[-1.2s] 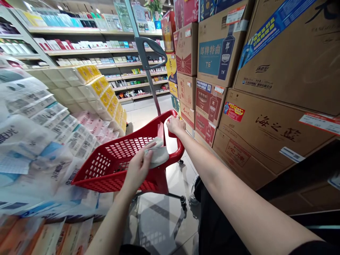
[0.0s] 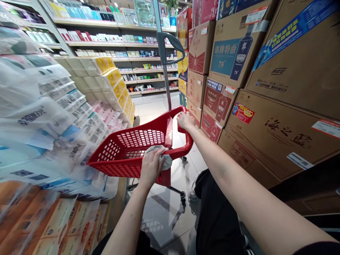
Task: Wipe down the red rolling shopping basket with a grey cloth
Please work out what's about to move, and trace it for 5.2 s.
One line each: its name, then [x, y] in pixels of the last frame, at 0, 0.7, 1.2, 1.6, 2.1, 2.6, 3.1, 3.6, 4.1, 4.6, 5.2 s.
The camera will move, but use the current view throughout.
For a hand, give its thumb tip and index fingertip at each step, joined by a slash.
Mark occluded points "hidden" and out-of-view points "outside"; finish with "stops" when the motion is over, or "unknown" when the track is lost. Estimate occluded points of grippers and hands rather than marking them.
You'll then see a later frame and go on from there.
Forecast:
red rolling shopping basket: [139, 152] [139, 149] [143, 146] stops
grey cloth: [159, 157] [151, 157] [142, 155] [173, 146] [160, 157] [154, 160] [163, 169] [160, 170] [157, 171] [153, 158] [145, 161]
left hand: [163, 160]/[164, 150] [155, 160]/[159, 152] [147, 158]/[150, 151] [185, 158]/[185, 143] [170, 152]/[173, 146] [162, 160]/[152, 151] [163, 168]/[160, 160] unknown
right hand: [180, 116]/[182, 115] [180, 117]/[183, 114] [179, 116]/[184, 113] [182, 117]/[185, 114] [181, 117]/[185, 115] [178, 126]/[186, 115] stops

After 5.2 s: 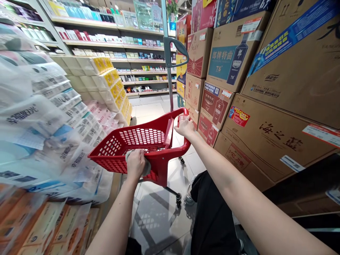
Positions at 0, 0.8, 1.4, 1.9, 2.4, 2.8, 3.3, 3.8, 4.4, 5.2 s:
red rolling shopping basket: [139, 147] [149, 148] hidden hidden [150, 146] stops
grey cloth: [140, 163] [150, 162] [160, 156] [144, 160] [163, 154] [161, 159] [158, 162] [161, 163] [140, 169] [144, 169]
left hand: [143, 151]/[145, 153] [151, 149]/[152, 152] [163, 150]/[163, 140] [148, 156]/[148, 152] [168, 150]/[172, 141] [163, 157]/[162, 152] [158, 156]/[155, 156] [159, 156]/[159, 156] [143, 162]/[143, 162] [139, 163]/[138, 164]
right hand: [177, 126]/[184, 117] [168, 142]/[173, 137] unknown

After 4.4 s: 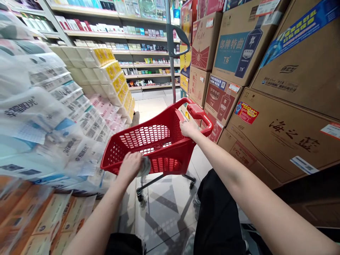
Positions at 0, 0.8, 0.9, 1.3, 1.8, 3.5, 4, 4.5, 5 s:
grey cloth: [142, 166] [146, 166] [148, 166] [156, 166] [131, 180] [144, 172] [163, 160] [126, 181] [121, 175]
left hand: [145, 159]/[145, 158] [140, 160]/[140, 160] [143, 159]/[142, 160] [150, 161]/[150, 161] [126, 174]/[127, 174] [140, 167]/[142, 168] [160, 156]/[160, 156] [124, 178]/[124, 176] [116, 168]/[118, 163]
right hand: [183, 130]/[181, 123] [169, 135]/[176, 136] [165, 138]/[173, 140] [171, 139]/[178, 140] [172, 139]/[177, 141] [173, 140]/[177, 142] [172, 140]/[176, 142] [172, 141]/[176, 143] [178, 134]/[181, 130]

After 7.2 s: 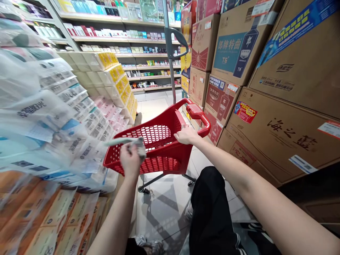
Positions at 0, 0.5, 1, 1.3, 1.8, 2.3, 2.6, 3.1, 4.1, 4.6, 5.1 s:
grey cloth: hidden [147, 156] [127, 169] [140, 162] [144, 166] [145, 167] [145, 169] [146, 168] [128, 178] [133, 180] [119, 176]
right hand: [174, 134]/[179, 135] [179, 131]/[183, 135] [180, 129]/[183, 132] [182, 129]/[185, 131] [183, 128]/[186, 131] [183, 129]/[185, 131] [182, 129]/[186, 132] [183, 129]/[185, 131] [165, 145]/[174, 147] [164, 148]/[172, 151] [170, 144]/[180, 142]

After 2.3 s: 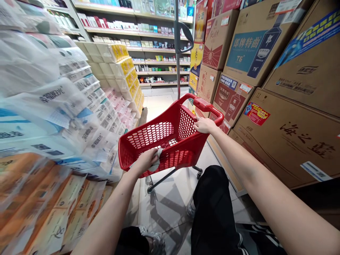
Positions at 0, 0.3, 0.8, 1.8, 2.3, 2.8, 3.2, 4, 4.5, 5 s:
red rolling shopping basket: [164, 140] [165, 139] [163, 140] [161, 142] [164, 144] [161, 141] [159, 139] [157, 140] [155, 138] [154, 138]
grey cloth: [154, 160] [153, 162] [155, 161] [138, 169] [143, 171] [129, 166] [123, 162] [139, 157] [154, 157] [157, 158]
left hand: [157, 157]/[158, 156] [161, 154]/[159, 154] [160, 157]/[160, 157] [145, 167]/[145, 166] [152, 170]/[152, 170] [131, 166]/[133, 164] [126, 165]/[128, 161] [142, 159]/[142, 158] [159, 156]/[161, 156] [160, 156]/[162, 156]
right hand: [193, 125]/[195, 128] [193, 125]/[195, 128] [193, 126]/[195, 128] [175, 140]/[182, 143] [174, 143]/[181, 147] [180, 139]/[188, 138] [176, 140]/[186, 139] [169, 143]/[179, 142] [165, 141]/[175, 141] [165, 142]/[175, 141]

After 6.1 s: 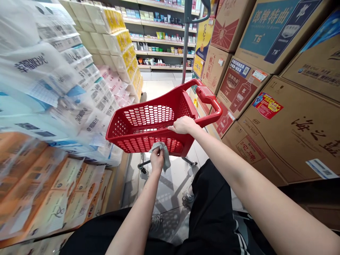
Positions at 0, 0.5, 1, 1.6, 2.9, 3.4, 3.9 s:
grey cloth: [161, 153] [171, 146] [167, 148] [161, 151] [150, 148] [155, 150] [153, 150]
left hand: [164, 148]/[166, 148] [175, 146]/[174, 146] unknown

